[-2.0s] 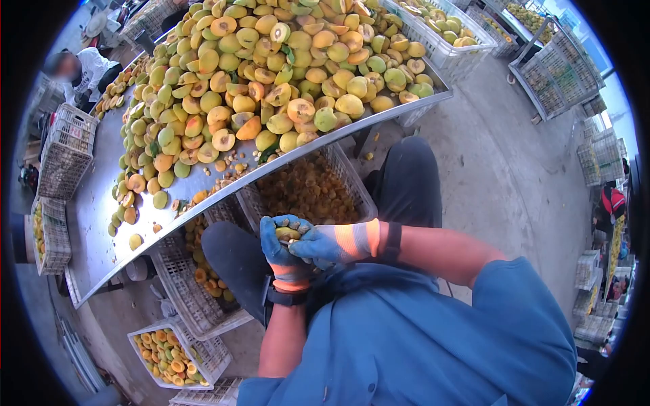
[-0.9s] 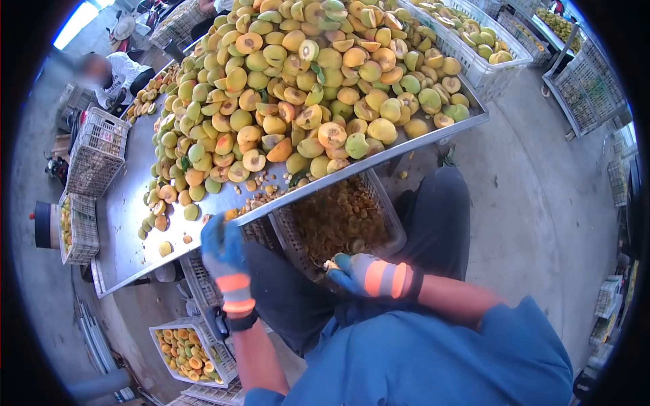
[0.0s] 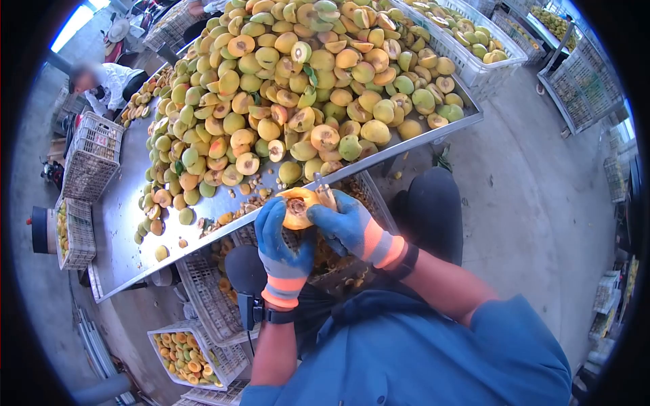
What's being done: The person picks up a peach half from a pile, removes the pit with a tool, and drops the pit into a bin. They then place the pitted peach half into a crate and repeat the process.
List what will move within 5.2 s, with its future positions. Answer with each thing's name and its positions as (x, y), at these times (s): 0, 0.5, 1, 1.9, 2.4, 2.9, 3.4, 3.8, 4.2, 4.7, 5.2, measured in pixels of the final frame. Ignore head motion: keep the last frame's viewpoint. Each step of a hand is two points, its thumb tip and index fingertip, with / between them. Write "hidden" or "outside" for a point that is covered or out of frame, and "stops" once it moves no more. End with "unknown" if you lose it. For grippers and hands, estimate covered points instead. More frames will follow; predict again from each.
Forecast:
metal pitting tool: (324, 193) (314, 236) (310, 255) (318, 261) (325, 258) (329, 265) (337, 271) (339, 271) (342, 267) (336, 251) (344, 241)
orange peach half: (298, 208) (287, 239) (299, 249) (311, 250) (319, 253) (323, 255) (333, 266) (332, 269) (326, 267) (308, 265) (295, 256)
left hand: (309, 226)/(290, 208) (261, 247)/(282, 222) (276, 254)/(284, 230) (286, 246)/(305, 237) (296, 241)/(316, 238) (300, 245)/(321, 243) (326, 244)/(338, 250) (326, 249)/(343, 252) (318, 249)/(333, 252) (293, 254)/(295, 244) (303, 263)/(271, 243)
right hand: (312, 210)/(305, 205) (315, 258)/(314, 245) (316, 264)/(319, 257) (317, 264)/(322, 281) (329, 261)/(338, 282) (334, 284)/(329, 277) (339, 280)/(354, 280) (342, 280)/(355, 282) (347, 277)/(360, 270) (344, 263)/(356, 259) (350, 256)/(356, 258)

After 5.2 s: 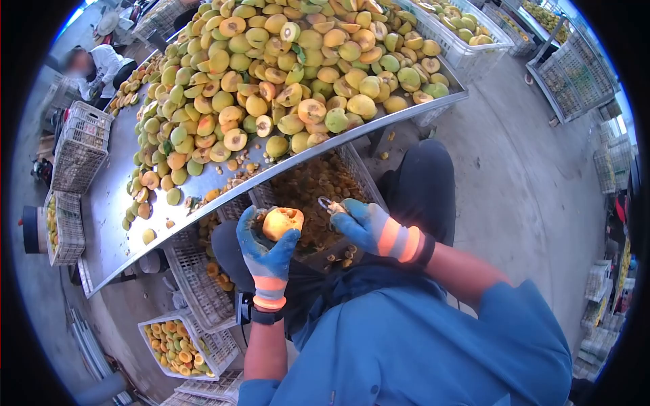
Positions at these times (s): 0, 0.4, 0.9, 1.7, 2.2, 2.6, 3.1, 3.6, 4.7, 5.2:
metal pitting tool: (331, 206) (326, 202) (337, 188) (295, 200) (298, 224) (298, 226) (300, 231) (300, 237) (308, 236) (317, 225)
orange peach half: (282, 223) (179, 253) hidden hidden hidden hidden hidden hidden hidden hidden
yellow-green peach half: (276, 146) (276, 146) (273, 144) (270, 203) (284, 222) (286, 224) (288, 226) (288, 229) (299, 228) (271, 227)
left hand: (290, 230)/(258, 210) (183, 253)/(163, 250) (277, 140)/(263, 127) (236, 198)/(264, 180) (278, 214)/(277, 207) (268, 216)/(285, 206) (278, 213)/(289, 210) (257, 215)/(290, 217) (271, 216)/(299, 215) (280, 216)/(269, 211)
right hand: (338, 221)/(344, 223) (331, 215)/(332, 218) (341, 202)/(345, 205) (307, 220)/(301, 214) (302, 236)/(317, 230) (310, 249)/(305, 238) (311, 251)/(305, 247) (307, 253)/(307, 252) (306, 243)/(318, 259) (325, 231)/(329, 248)

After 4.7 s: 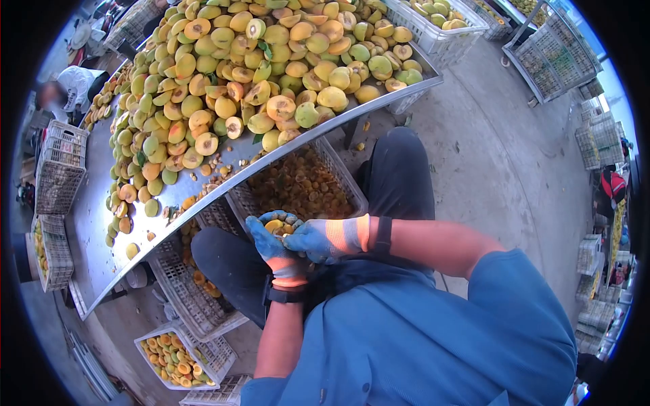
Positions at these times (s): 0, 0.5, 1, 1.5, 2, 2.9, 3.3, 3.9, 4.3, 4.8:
metal pitting tool: (285, 238) (294, 224) (298, 222) (280, 187) (249, 208) (255, 227) (260, 231) (265, 236) (269, 241) (271, 245)
yellow-green peach half: (277, 228) (247, 231) hidden hidden hidden hidden hidden hidden hidden hidden
yellow peach half: (206, 143) (206, 143) (206, 143) (213, 148) (236, 209) (243, 226) (246, 228) (256, 225) (260, 232) (267, 233)
left hand: (247, 219)/(275, 216) (254, 219)/(243, 215) (190, 169)/(175, 164) (209, 143)/(200, 142) (208, 208)/(229, 189) (221, 225)/(234, 207) (209, 225)/(242, 210) (220, 222)/(249, 209) (222, 232)/(255, 221) (236, 226)/(264, 221)
right hand: (284, 245)/(297, 260) (303, 231)/(309, 247) (301, 232)/(307, 221) (289, 203)/(288, 199) (254, 220)/(262, 210) (264, 241)/(266, 235) (270, 244)/(268, 252) (272, 254)/(262, 254) (276, 255)/(278, 264) (276, 252)/(289, 268)

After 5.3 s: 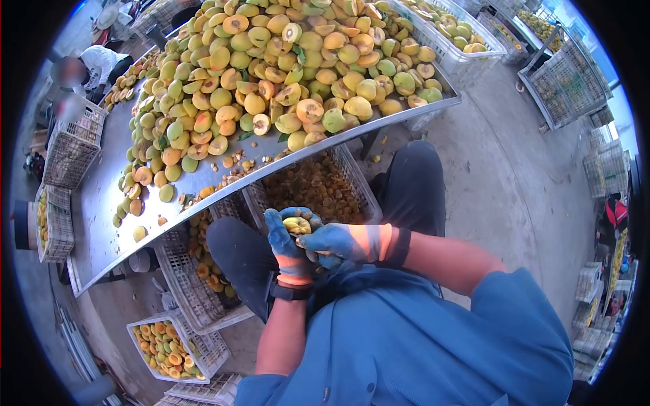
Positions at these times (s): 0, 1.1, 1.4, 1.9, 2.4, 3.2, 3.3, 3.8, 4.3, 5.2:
metal pitting tool: (300, 242) (334, 202) (325, 165) (301, 198) (294, 210) (298, 220) (301, 220) (297, 218) (295, 224) (296, 227)
pale yellow peach half: (287, 123) (287, 121) (279, 135) (276, 194) (281, 207) (287, 214) (290, 215) (286, 211) (286, 213) (290, 215)
left hand: (266, 211)/(296, 212) (300, 119)/(278, 112) (288, 147)/(263, 123) (253, 199)/(270, 177) (279, 208)/(273, 190) (299, 204)/(288, 198) (304, 208)/(291, 202) (276, 209)/(280, 196) (296, 209)/(283, 200) (269, 207)/(283, 197)
right hand: (301, 242)/(315, 260) (338, 214)/(344, 216) (330, 178)/(322, 183) (305, 215)/(308, 209) (301, 231)/(299, 224) (309, 233)/(302, 227) (311, 228)/(308, 228) (302, 236)/(302, 232) (302, 242)/(300, 243) (295, 234)/(307, 251)

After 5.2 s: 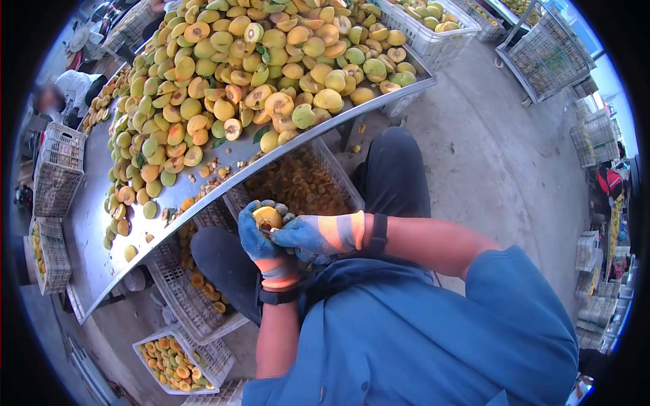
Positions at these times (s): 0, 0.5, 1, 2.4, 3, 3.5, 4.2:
metal pitting tool: (273, 231) (276, 237) (286, 237) (319, 186) (281, 165) (275, 217) (271, 229)
pale yellow peach half: (267, 219) (273, 224) (281, 225) hidden hidden hidden hidden
orange-yellow peach half: (278, 105) (278, 105) (278, 105) (282, 103) (253, 162) (257, 219) (258, 228)
left hand: (244, 214)/(258, 202) (247, 217)/(263, 206) (256, 217)/(272, 208) (288, 105)/(266, 103) (250, 167)/(254, 151) (237, 218)/(247, 200) (238, 229)/(243, 210)
right hand: (273, 239)/(287, 254) (280, 245)/(290, 260) (290, 253)/(293, 256) (324, 200)/(327, 197) (284, 175)/(282, 184) (276, 232)/(277, 226) (285, 251)/(276, 242)

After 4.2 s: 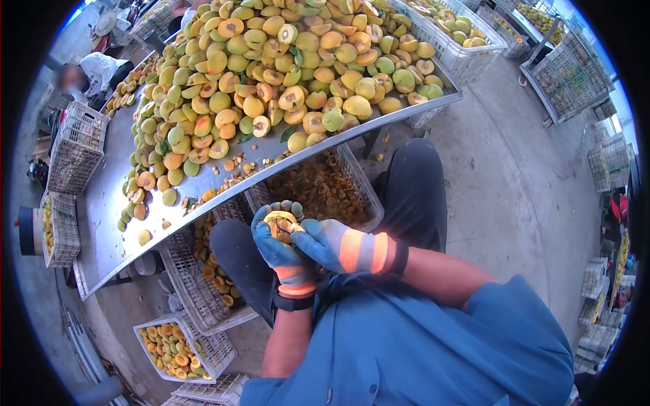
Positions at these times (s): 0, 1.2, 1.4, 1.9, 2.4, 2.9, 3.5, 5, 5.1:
metal pitting tool: (294, 227) (304, 241) (311, 242) (305, 240) (314, 221) (331, 206) (299, 197) (296, 229) (295, 234)
orange-yellow peach half: (280, 225) (293, 224) (300, 222) (279, 226) hidden hidden hidden hidden hidden
yellow peach half: (298, 142) (298, 142) (298, 142) (298, 142) (298, 142) (299, 137) (281, 187) (285, 222) (287, 222)
left hand: (261, 224)/(268, 206) (263, 223)/(285, 209) (270, 213)/(295, 204) (253, 215)/(273, 212) (221, 201)/(209, 191) (305, 140)/(293, 129) (254, 182)/(286, 169) (267, 213)/(285, 209) (268, 211)/(286, 207)
right hand: (305, 250)/(297, 241) (301, 237)/(313, 257) (309, 233)/(317, 255) (309, 234)/(320, 259) (314, 230)/(325, 227) (331, 214)/(339, 215) (306, 202)/(311, 201) (298, 240)/(299, 248) (298, 245)/(300, 253)

